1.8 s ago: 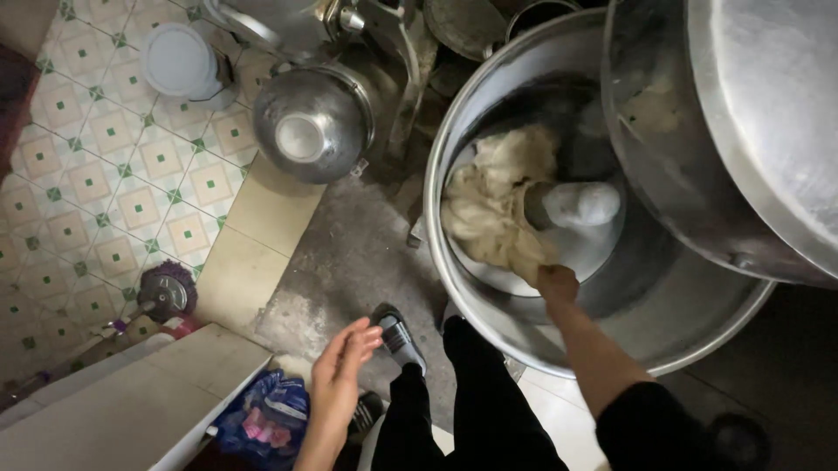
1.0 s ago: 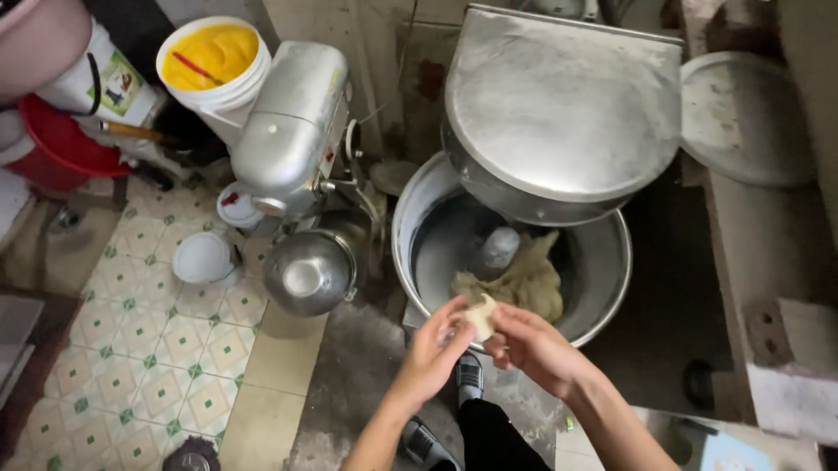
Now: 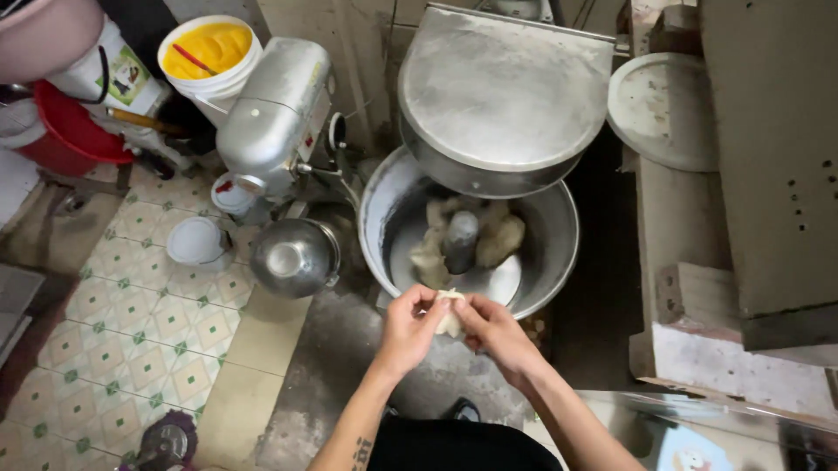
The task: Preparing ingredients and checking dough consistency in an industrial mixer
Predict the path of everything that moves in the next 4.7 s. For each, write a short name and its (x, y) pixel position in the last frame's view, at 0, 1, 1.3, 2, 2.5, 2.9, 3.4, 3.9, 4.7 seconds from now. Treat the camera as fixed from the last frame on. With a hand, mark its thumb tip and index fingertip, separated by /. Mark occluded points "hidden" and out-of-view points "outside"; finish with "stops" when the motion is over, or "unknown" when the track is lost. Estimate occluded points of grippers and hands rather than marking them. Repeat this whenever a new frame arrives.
small piece of pale dough: (449, 313) (439, 276) (439, 277) (440, 274) (428, 271) (435, 273) (420, 269) (406, 275) (403, 265)
left hand: (447, 300)/(444, 301) (433, 262)/(439, 264) (425, 265)/(432, 267) (427, 258)/(430, 265) (434, 258)/(435, 260) (420, 261)/(423, 265) (425, 247)/(428, 252) (378, 228)/(382, 234) (370, 207)/(372, 210)
right hand: (453, 302)/(447, 303) (455, 271)/(447, 275) (454, 263)/(448, 264) (470, 273)/(461, 274) (446, 258)/(443, 258) (467, 265)/(459, 267) (437, 257)/(424, 266) (458, 276)/(453, 277) (507, 287)/(502, 290)

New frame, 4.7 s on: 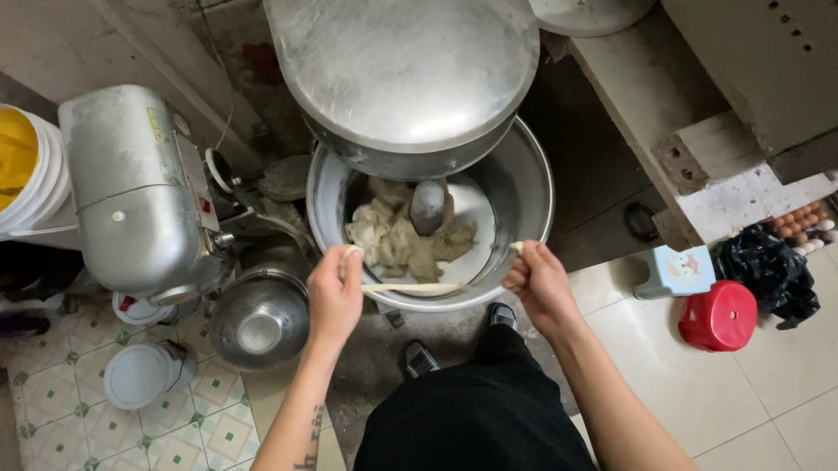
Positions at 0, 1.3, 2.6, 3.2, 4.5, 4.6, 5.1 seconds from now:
small piece of pale dough: (422, 287) (505, 269) (459, 276) (467, 278) (447, 266) stops
left hand: (352, 253)/(355, 253) (513, 271)/(517, 256) (396, 277)/(397, 275) (435, 267)/(439, 246) (444, 265)/(455, 260) (444, 270)/(454, 263) (438, 263)/(448, 256)
right hand: (527, 242)/(524, 248) (506, 274)/(501, 264) (466, 268)/(459, 284) (473, 273)/(468, 265) (445, 268)/(443, 263) (445, 265)/(445, 262) (449, 263)/(439, 257)

